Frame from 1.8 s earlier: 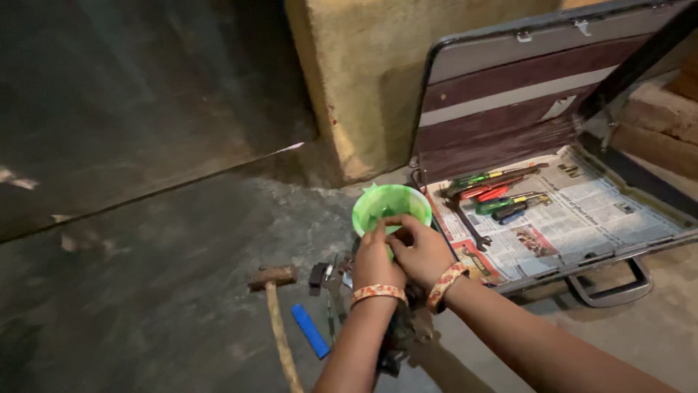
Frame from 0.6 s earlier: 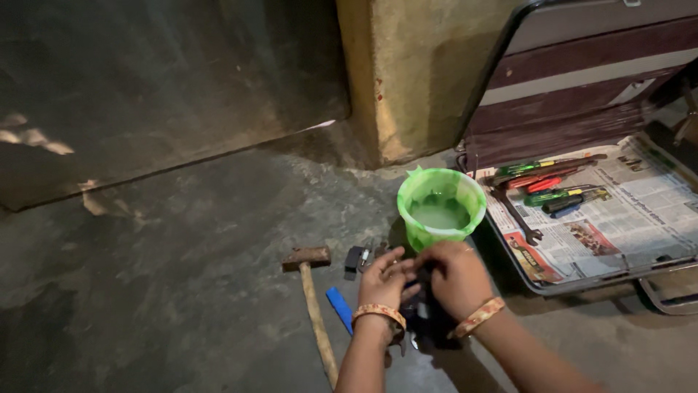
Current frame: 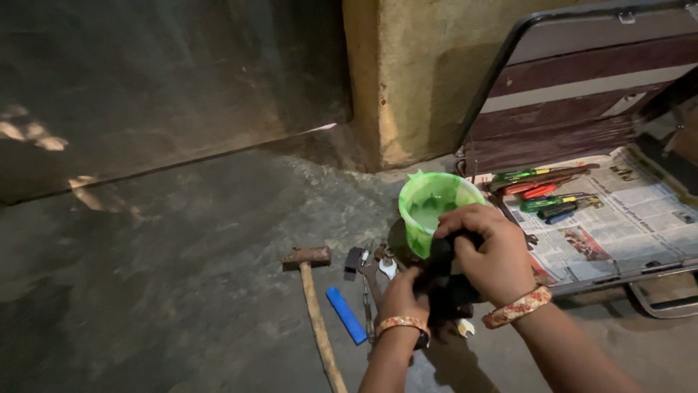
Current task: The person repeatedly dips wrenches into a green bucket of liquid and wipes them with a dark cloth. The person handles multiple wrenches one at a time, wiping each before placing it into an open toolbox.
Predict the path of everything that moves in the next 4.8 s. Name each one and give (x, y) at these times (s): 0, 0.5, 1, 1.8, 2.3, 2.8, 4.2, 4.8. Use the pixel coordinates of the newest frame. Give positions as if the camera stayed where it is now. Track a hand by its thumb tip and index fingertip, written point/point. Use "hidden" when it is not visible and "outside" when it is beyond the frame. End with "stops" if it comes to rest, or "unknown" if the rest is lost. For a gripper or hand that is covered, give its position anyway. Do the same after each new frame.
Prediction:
dark cloth: (448, 278) (460, 279) (483, 281) stops
large rusty open-ended wrench: (374, 293) (374, 293) (379, 293) (377, 295) (384, 284) (393, 259) (439, 198) (444, 191)
left hand: (424, 290)/(416, 265) (457, 308)/(454, 283) (376, 289)/(377, 290) (384, 290)/(369, 291) (396, 279)/(382, 286) (401, 255)/(387, 251) (423, 243)/(415, 221) (435, 204)/(427, 206)
right hand: (463, 240)/(444, 231) (467, 269)/(450, 259) (420, 297)/(416, 284) (396, 305)/(399, 293) (400, 293)/(398, 287) (399, 281)/(399, 262) (431, 213)/(434, 200) (444, 204)/(449, 203)

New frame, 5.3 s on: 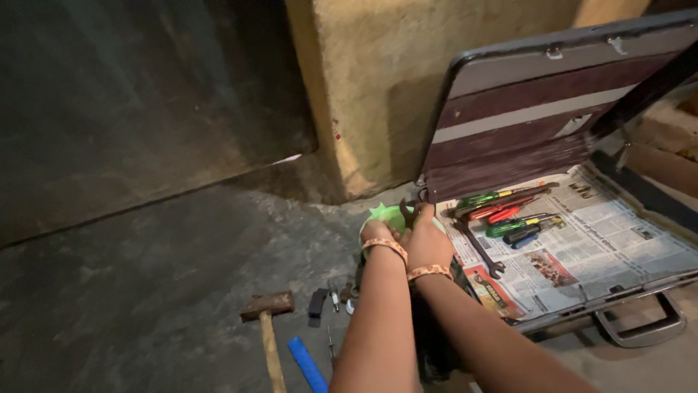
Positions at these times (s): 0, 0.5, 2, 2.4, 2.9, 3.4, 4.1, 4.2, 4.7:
large rusty open-ended wrench: (411, 222) (409, 216) (376, 219) (398, 193) (400, 225) (396, 223) (388, 229) stops
left hand: (378, 221)/(389, 223) (400, 206)/(406, 198) (348, 222)/(339, 218) (389, 227)/(387, 221) (404, 250)/(403, 248) (396, 235)/(398, 239) (403, 247)/(404, 250) (402, 246)/(401, 249) (400, 240)/(402, 243)
right hand: (403, 231)/(423, 210) (400, 240)/(408, 239) (405, 219)/(414, 202) (411, 178)/(404, 164) (405, 229)/(402, 218) (410, 231)/(405, 229) (416, 245)/(416, 243) (418, 247)/(417, 244) (401, 231)/(397, 226)

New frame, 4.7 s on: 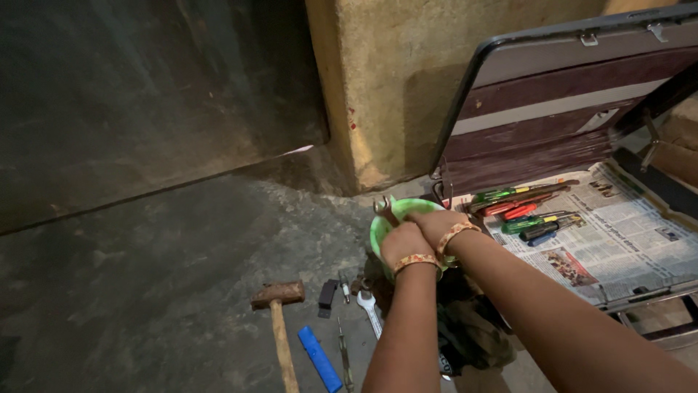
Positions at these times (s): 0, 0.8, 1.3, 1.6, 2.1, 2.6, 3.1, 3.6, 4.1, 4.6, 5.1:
dark cloth: (471, 331) (471, 331) (471, 331) (471, 331) (471, 331) (471, 331) (471, 331) (471, 331) (471, 331) (471, 331) (448, 330)
large rusty open-ended wrench: (395, 223) (413, 219) (411, 223) (421, 232) (411, 233) (394, 248) (388, 250) (394, 257) (392, 257) (411, 264) (414, 265)
left hand: (412, 235)/(413, 238) (407, 223)/(391, 204) (422, 234)/(402, 203) (421, 229)/(408, 230) (381, 237)/(378, 238) (348, 272)/(348, 263) (362, 288)/(347, 266) (377, 293)/(363, 277) (399, 292)/(392, 273) (420, 296)/(414, 284) (414, 297)/(416, 286)
right hand: (414, 226)/(409, 220) (413, 221)/(411, 210) (413, 226)/(413, 215) (420, 236)/(415, 224) (421, 242)/(428, 230) (418, 245)/(430, 227) (416, 241)/(434, 218) (418, 239)/(440, 200) (404, 234)/(402, 203) (441, 282)/(437, 263) (448, 309)/(457, 295)

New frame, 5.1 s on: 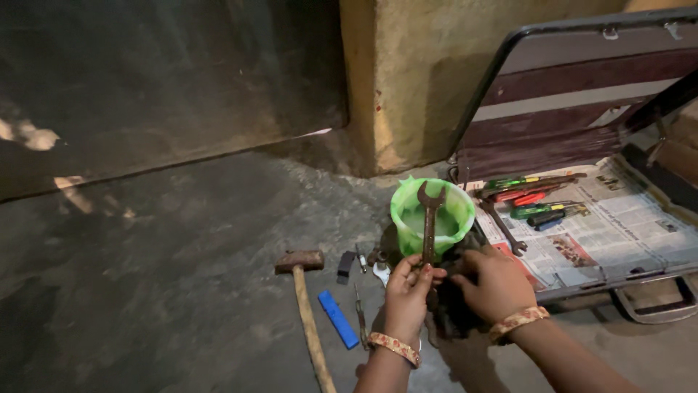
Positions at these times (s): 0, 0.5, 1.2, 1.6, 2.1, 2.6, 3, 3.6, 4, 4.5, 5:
dark cloth: (458, 300) (448, 283) (445, 276) (451, 283) (458, 290) (446, 299) (433, 286) (429, 284) (431, 283) (432, 290) (426, 287)
large rusty open-ended wrench: (429, 240) (430, 235) (454, 237) (466, 248) (441, 256) (419, 252) (404, 257) (405, 257) (418, 260) (417, 264) (409, 264)
left hand: (428, 268)/(430, 259) (432, 274)/(429, 253) (449, 280)/(432, 268) (423, 266)/(417, 263) (451, 274)/(440, 282) (432, 265)/(431, 259) (408, 258)/(409, 252) (404, 253)/(412, 252) (428, 262)/(421, 254) (418, 253)/(419, 270) (411, 256)/(408, 258)
right hand: (459, 281)/(468, 269) (447, 249)/(437, 244) (450, 236)/(446, 236) (462, 250)/(463, 242) (454, 256)/(450, 244) (442, 272)/(430, 253) (426, 304)/(437, 272) (424, 305)/(430, 285) (444, 258)/(441, 261) (437, 267)/(441, 264) (422, 296)/(432, 277)

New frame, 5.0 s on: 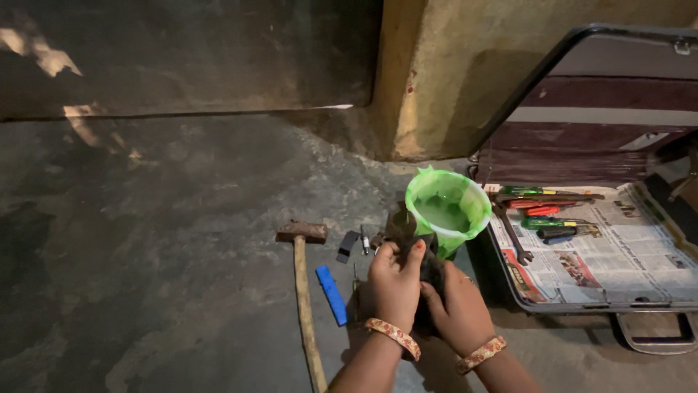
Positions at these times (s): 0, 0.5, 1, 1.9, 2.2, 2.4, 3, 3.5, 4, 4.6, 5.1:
dark cloth: (429, 278) (433, 285) (432, 291) (443, 291) (443, 292) (447, 290) (449, 286) (450, 278) (456, 259) (458, 262) (456, 252)
large rusty open-ended wrench: (414, 253) (418, 264) (409, 253) (432, 243) (438, 251) (441, 251) (444, 250) (453, 245) (465, 249) (456, 246) (479, 236)
left hand: (419, 245)/(415, 247) (424, 249)/(415, 256) (417, 244)/(406, 261) (438, 251)/(432, 245) (440, 252)/(437, 249) (443, 262)/(435, 262) (441, 268)/(439, 265) (439, 265)/(433, 262) (446, 261)/(443, 251) (440, 259)/(436, 253) (448, 269)/(444, 249)
right hand: (423, 287)/(436, 269) (432, 289)/(445, 263) (438, 282)/(444, 257) (469, 248)/(470, 237) (450, 251)/(445, 236) (452, 241)/(452, 219) (448, 242)/(450, 226) (468, 232)/(466, 218) (497, 250)/(489, 243) (486, 253)/(477, 238) (480, 240)/(481, 223)

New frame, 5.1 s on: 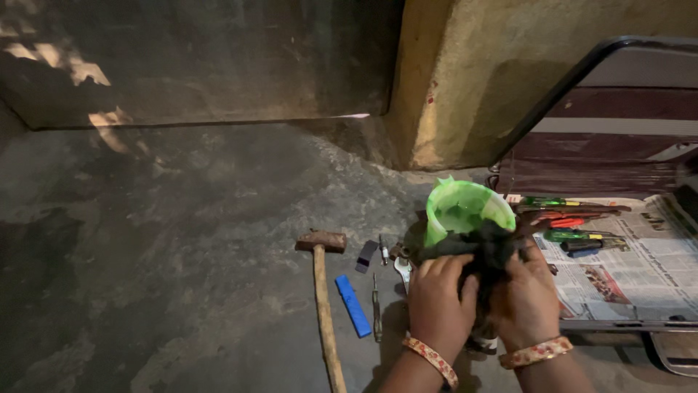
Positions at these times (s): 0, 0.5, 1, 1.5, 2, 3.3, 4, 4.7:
dark cloth: (480, 262) (473, 274) (499, 267) (490, 265) (476, 285) (475, 285) (468, 288) (452, 291)
large rusty open-ended wrench: (504, 246) (495, 246) (558, 252) (535, 249) (518, 247) (513, 244) (517, 253) (518, 246)
left hand: (473, 279)/(468, 259) (464, 272)/(463, 266) (499, 285)/(471, 266) (487, 267)/(457, 240) (464, 262)/(444, 275) (464, 293)/(467, 264) (439, 265)/(433, 244) (444, 261)/(440, 242)
right hand: (505, 250)/(505, 233) (485, 275)/(476, 255) (531, 264)/(535, 247) (512, 265)/(511, 252) (495, 270)/(492, 258) (509, 259)/(502, 252) (542, 246)/(530, 252) (515, 248)/(523, 231)

